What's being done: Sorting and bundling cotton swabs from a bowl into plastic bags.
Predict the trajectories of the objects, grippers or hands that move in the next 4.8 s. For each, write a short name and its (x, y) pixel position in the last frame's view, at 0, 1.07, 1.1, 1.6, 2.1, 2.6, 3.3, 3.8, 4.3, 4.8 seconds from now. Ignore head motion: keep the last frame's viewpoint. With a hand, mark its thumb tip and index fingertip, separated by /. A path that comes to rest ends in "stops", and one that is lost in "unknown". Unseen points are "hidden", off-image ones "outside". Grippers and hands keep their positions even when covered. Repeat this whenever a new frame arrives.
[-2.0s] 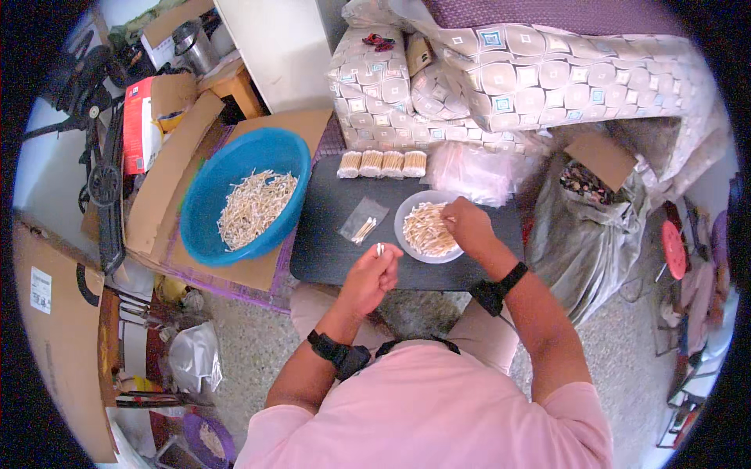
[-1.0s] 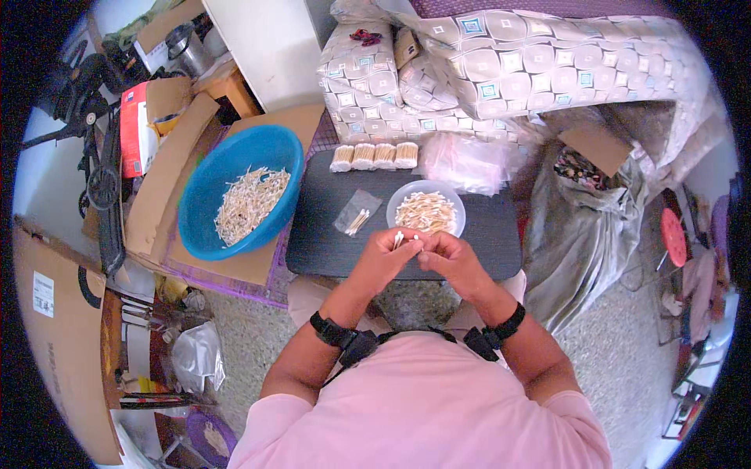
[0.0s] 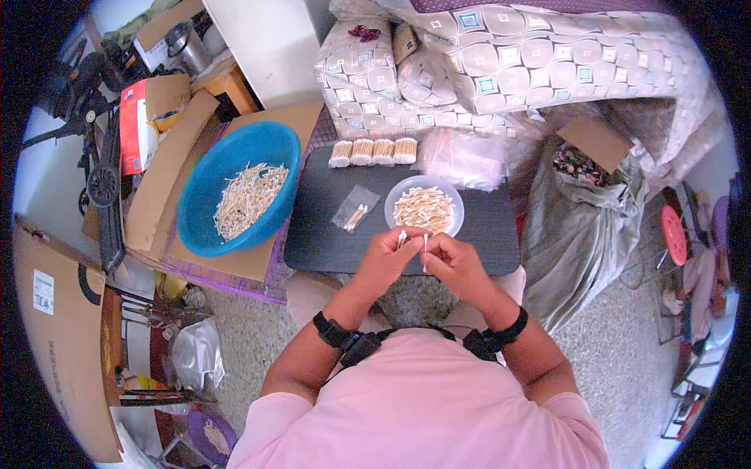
bunch of cotton swabs: (402, 239) (378, 243) (378, 243) (369, 239) (397, 236) (397, 242) (394, 239) (396, 239) (374, 226) (389, 238)
left hand: (420, 239)/(427, 236) (378, 227)/(393, 238) (377, 227)/(392, 237) (382, 234)/(393, 236) (415, 233)/(425, 238) (418, 241)/(423, 241) (416, 241)/(420, 236) (412, 238)/(421, 243) (378, 224)/(380, 226) (388, 240)/(387, 235)
right hand: (425, 256)/(428, 257) (439, 230)/(442, 222) (438, 229)/(441, 221) (436, 221)/(439, 217) (419, 254)/(421, 257) (430, 244)/(432, 244) (426, 251)/(427, 250) (420, 264)/(420, 261) (434, 223)/(434, 215) (415, 206)/(413, 196)

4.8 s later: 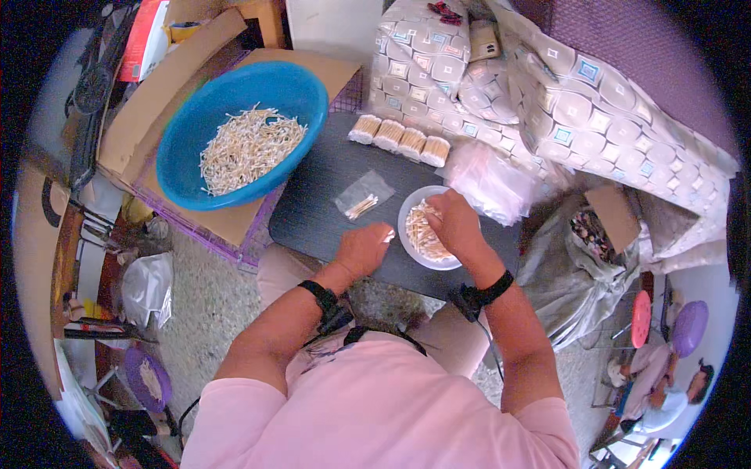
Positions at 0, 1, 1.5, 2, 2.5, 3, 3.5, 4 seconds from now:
bunch of cotton swabs: (388, 237) (388, 229) (419, 237) (414, 257) (412, 266) (419, 281) (414, 268) (407, 251)
left hand: (387, 240)/(387, 233) (388, 232)/(387, 228) (435, 239)/(445, 249) (434, 264)/(439, 271) (430, 269)/(431, 276) (432, 281)/(434, 297) (424, 268)/(423, 283) (418, 254)/(419, 256)
right hand: (430, 217)/(432, 205) (474, 230)/(470, 229) (443, 269)/(434, 266) (430, 277)/(426, 275) (445, 272)/(445, 271) (437, 278)/(438, 270) (436, 283)/(434, 273) (448, 272)/(449, 263)

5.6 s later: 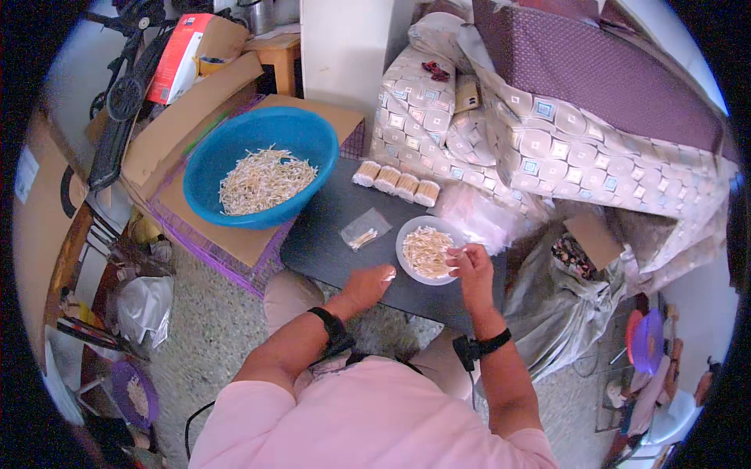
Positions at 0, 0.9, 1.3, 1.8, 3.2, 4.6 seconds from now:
bunch of cotton swabs: (390, 277) (402, 303) (394, 299) (401, 299) (398, 294) (376, 274)
left hand: (389, 280)/(391, 274) (418, 312)/(421, 312) (413, 312)/(415, 310) (418, 313)/(419, 310) (411, 297)/(409, 317) (376, 273)/(376, 269)
right hand: (461, 251)/(461, 251) (417, 324)/(412, 326) (415, 319)/(410, 322) (423, 318)/(417, 321) (416, 300)/(415, 294) (437, 251)/(437, 249)

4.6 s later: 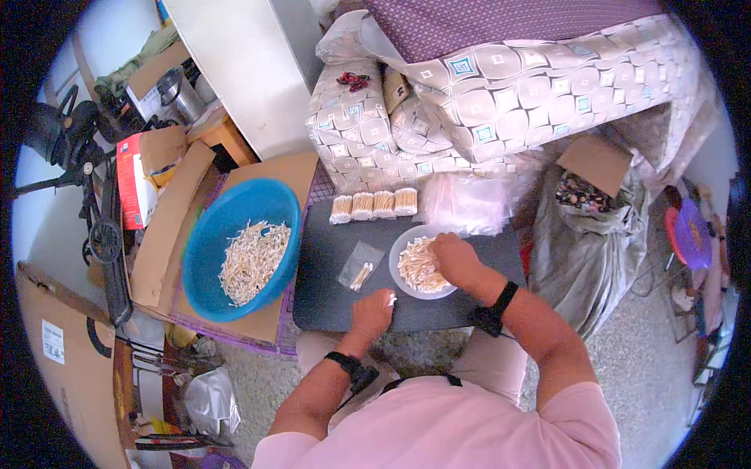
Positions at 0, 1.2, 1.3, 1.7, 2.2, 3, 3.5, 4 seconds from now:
bunch of cotton swabs: (391, 300) (368, 283) (366, 276) (397, 287) (403, 294) (420, 310) (425, 311) (418, 310)
left hand: (390, 300)/(389, 296) (382, 282)/(382, 279) (381, 272)/(387, 274) (415, 281)/(426, 289) (420, 290)/(432, 293) (440, 314)/(446, 316) (438, 313)/(439, 323) (432, 308)/(436, 320)
right hand: (437, 257)/(436, 253) (437, 290)/(435, 290) (438, 296)/(435, 296) (429, 310)/(425, 312) (438, 304)/(438, 304) (442, 299)/(443, 291) (438, 304)/(435, 294) (438, 306)/(434, 302)

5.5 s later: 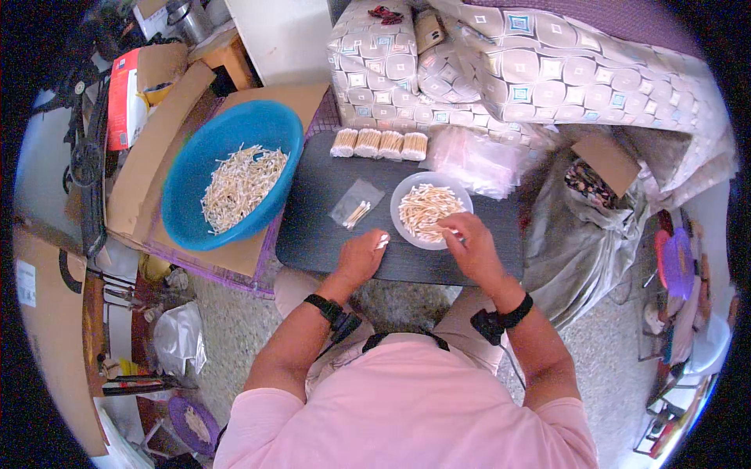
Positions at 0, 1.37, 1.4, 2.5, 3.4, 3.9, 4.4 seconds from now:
bunch of cotton swabs: (383, 242) (388, 242) (387, 241) (364, 217) (394, 253) (415, 276) (419, 280)
left hand: (384, 244)/(383, 237) (388, 246)/(387, 238) (389, 245)/(387, 237) (380, 222)/(384, 219) (413, 254)/(422, 264) (431, 284)/(429, 286) (435, 286)/(437, 302)
right hand: (447, 236)/(444, 225) (429, 215)/(431, 211) (430, 216)/(433, 213) (453, 207)/(453, 206) (422, 274)/(421, 274) (438, 270)/(439, 262) (449, 279)/(450, 269)

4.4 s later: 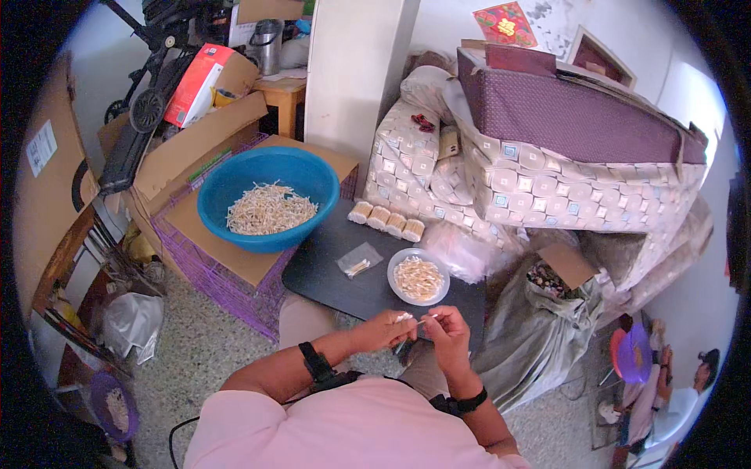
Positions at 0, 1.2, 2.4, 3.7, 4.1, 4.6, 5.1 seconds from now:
bunch of cotton swabs: (404, 318) (394, 291) (390, 299) (390, 322) (394, 328) (388, 325) (387, 322)
small clear plastic bag with a few swabs: (359, 260) (359, 260) (359, 260) (365, 257) (357, 287) stops
left hand: (416, 323)/(413, 340) (401, 295)/(403, 309) (401, 311)/(391, 319) (361, 279)/(365, 267) (343, 302)/(350, 292) (367, 281)/(373, 280) (365, 278)/(366, 276)
right hand: (427, 319)/(429, 312) (409, 297)/(408, 290) (401, 302)/(399, 290) (403, 320)/(403, 321) (405, 327)/(405, 327) (399, 324)/(398, 325) (398, 322)/(398, 322)

